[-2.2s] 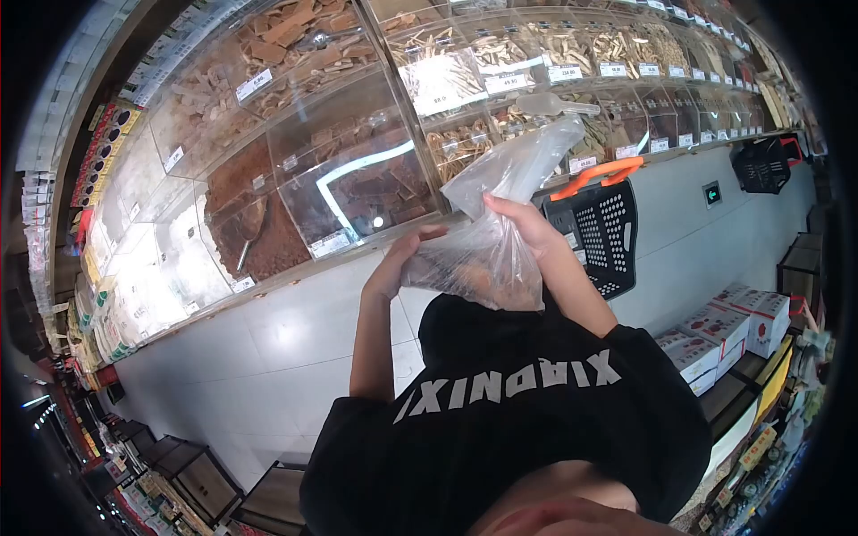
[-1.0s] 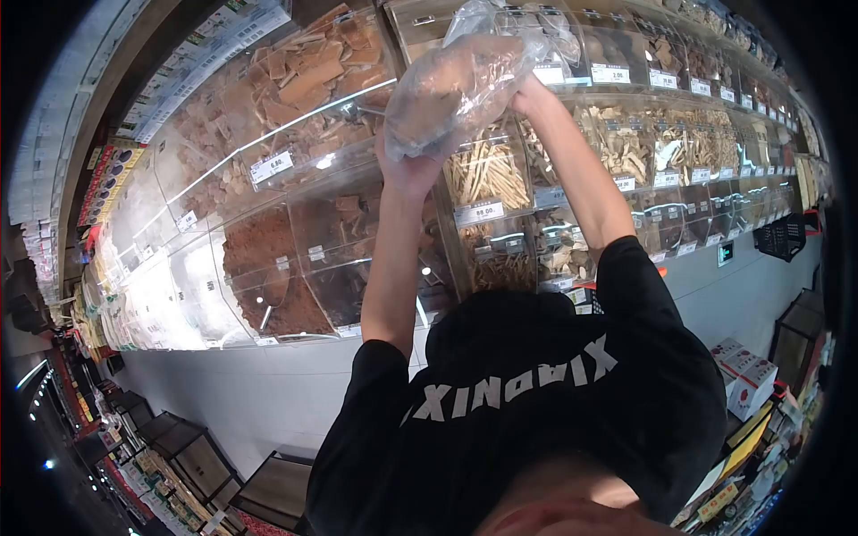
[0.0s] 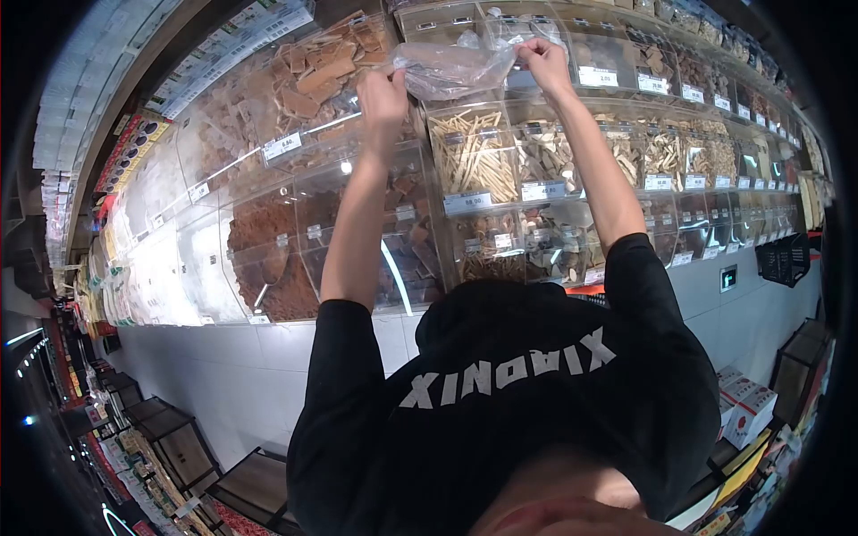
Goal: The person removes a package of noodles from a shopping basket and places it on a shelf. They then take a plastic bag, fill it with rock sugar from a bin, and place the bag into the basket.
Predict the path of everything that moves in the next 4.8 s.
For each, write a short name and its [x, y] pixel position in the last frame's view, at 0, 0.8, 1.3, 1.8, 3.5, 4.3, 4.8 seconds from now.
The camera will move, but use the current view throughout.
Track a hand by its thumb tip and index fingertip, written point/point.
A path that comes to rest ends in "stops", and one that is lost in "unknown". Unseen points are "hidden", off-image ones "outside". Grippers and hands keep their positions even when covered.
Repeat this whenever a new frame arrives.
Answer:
clear plastic bag: [456, 68] [454, 41] [455, 43] [456, 45] [441, 51] [421, 206] [448, 207]
left hand: [403, 67]/[396, 68] outside unknown
right hand: [515, 48]/[516, 49] outside unknown

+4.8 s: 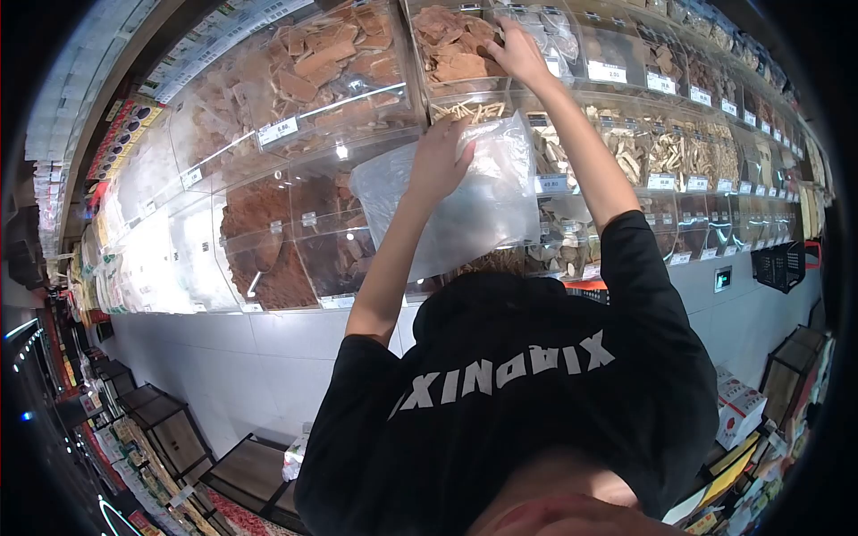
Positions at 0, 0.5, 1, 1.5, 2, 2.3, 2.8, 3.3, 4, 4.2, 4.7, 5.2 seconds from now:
large cinnamon bark slab: [460, 62] [450, 59] [445, 52] [429, 27] [456, 39] [468, 61] [458, 41] [442, 34] [442, 42] stops
smaller cinnamon bark piece: hidden hidden hidden hidden hidden hidden hidden hidden [439, 79] [439, 79] [467, 108] [463, 35]
right hand: [487, 39]/[497, 18] [477, 45]/[478, 32] [490, 58]/[474, 34] [461, 56]/[449, 27] [499, 21]/[510, 19] [510, 43]/[502, 45] [494, 31]/[496, 31] [478, 21]/[496, 13] [464, 40]/[482, 42] [465, 34]/[483, 37] [486, 121]/[497, 106] [478, 46]/[463, 58]

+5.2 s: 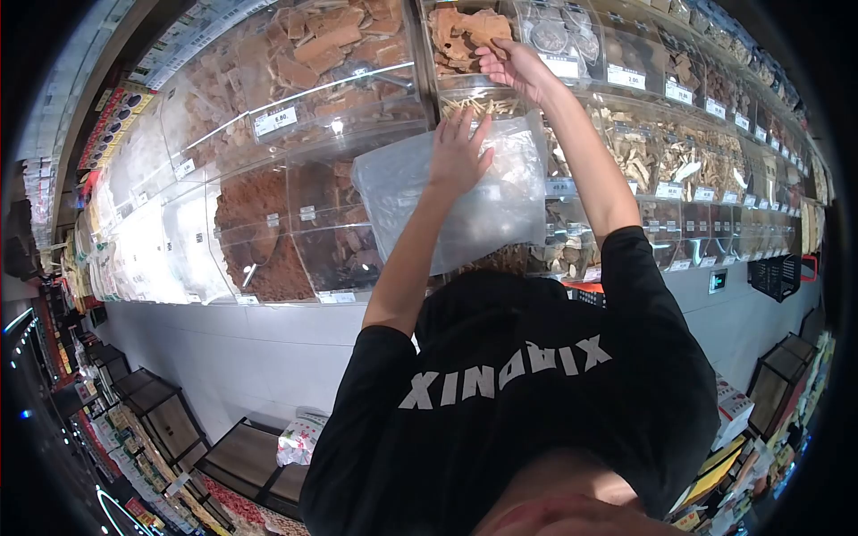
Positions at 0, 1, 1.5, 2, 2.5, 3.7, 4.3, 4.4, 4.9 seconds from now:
clear plastic bag: [453, 197] [452, 195] [452, 194] [454, 195] [454, 198] [523, 166] [532, 147] [532, 140] [543, 108]
smaller cinnamon bark piece: [485, 29] [469, 39] [469, 39] hidden hidden hidden hidden hidden hidden
left hand: [492, 150]/[488, 116] [491, 149]/[487, 117] [492, 149]/[488, 116] [490, 152]/[484, 120] [365, 211]/[340, 201] [456, 117]/[434, 100] [477, 71]/[462, 58] [478, 68]/[454, 49] [494, 82]/[452, 53]
right hand: [496, 40]/[479, 52] outside outside [545, 66]/[541, 44] [544, 165]/[556, 159] [595, 130]/[594, 132] [607, 116]/[606, 115] [609, 101]/[606, 99] [621, 65]/[621, 68]

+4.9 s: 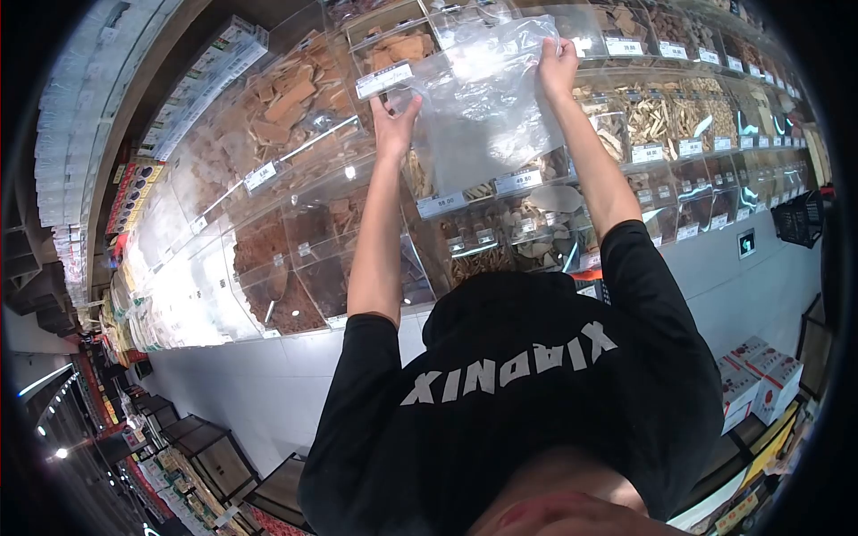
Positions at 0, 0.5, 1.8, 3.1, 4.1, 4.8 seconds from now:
clear plastic bag: [483, 107] [479, 104] [495, 140] stops
black shopping basket with orange handle: [590, 284] [590, 284] [604, 324] [595, 400] [558, 431] [536, 433]
left hand: [418, 99]/[380, 85] [426, 165]/[419, 156] [485, 324]/[483, 324] [542, 431]/[552, 421] [606, 446]/[599, 440] [592, 437]/[585, 433]
right hand: [546, 39]/[550, 42] [542, 55]/[557, 56] [627, 249]/[625, 255] [536, 430]/[537, 427] [610, 437]/[609, 433] [592, 431]/[590, 429]

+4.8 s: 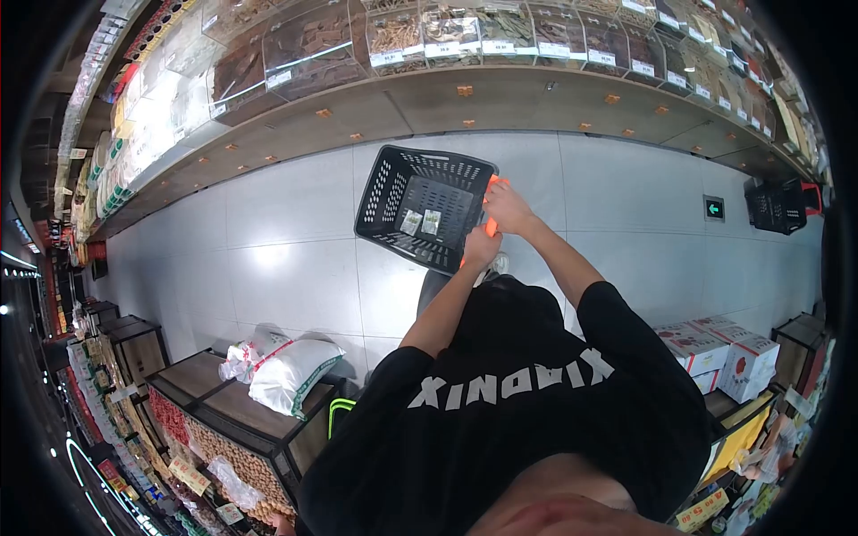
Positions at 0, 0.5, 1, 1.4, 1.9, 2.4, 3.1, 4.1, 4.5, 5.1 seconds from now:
black shopping basket with orange handle: [424, 209] [369, 199] [320, 191] [302, 185] [269, 173] [250, 166] [224, 179] [197, 191] [187, 191] [178, 191]
left hand: [499, 233]/[491, 233] [446, 214]/[440, 213] [378, 199]/[377, 200] [360, 193]/[360, 194] [312, 185]/[312, 188] [281, 180]/[283, 184] [260, 180]/[261, 183] [222, 186]/[226, 187] [208, 188]/[211, 190] [197, 193]/[199, 197]
right hand: [498, 219]/[494, 213] [444, 200]/[436, 192] [378, 190]/[376, 183] [362, 180]/[363, 176] [308, 171]/[310, 169] [282, 173]/[283, 172] [250, 171]/[251, 169] [220, 178]/[222, 175] [208, 180]/[211, 179] [194, 187]/[198, 186]

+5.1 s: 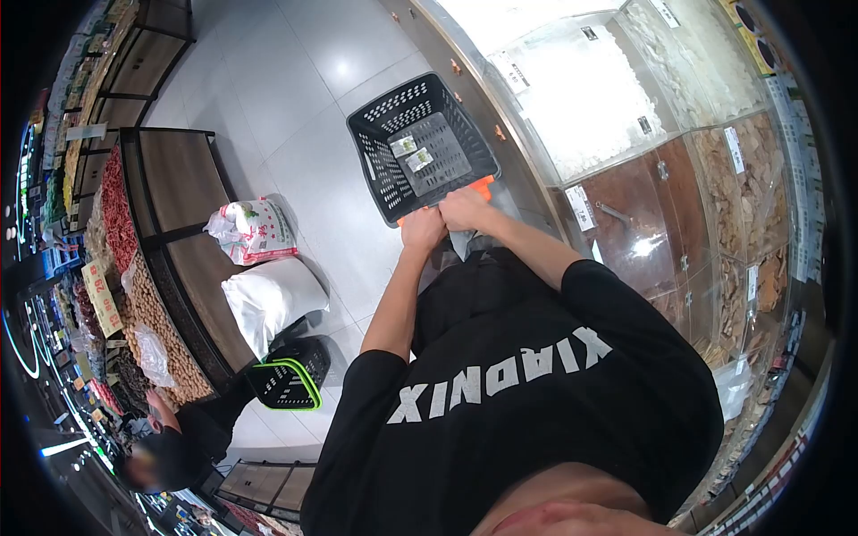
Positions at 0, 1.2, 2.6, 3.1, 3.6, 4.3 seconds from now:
black shopping basket with orange handle: [421, 149] [366, 83] [343, 10] outside outside outside
left hand: [443, 220]/[437, 219] [394, 136]/[391, 138] [356, 50]/[352, 52] [335, 10]/[334, 14] outside outside
right hand: [453, 220]/[456, 216] [408, 135]/[412, 132] [367, 47]/[370, 46] [345, 11]/[348, 10] outside outside

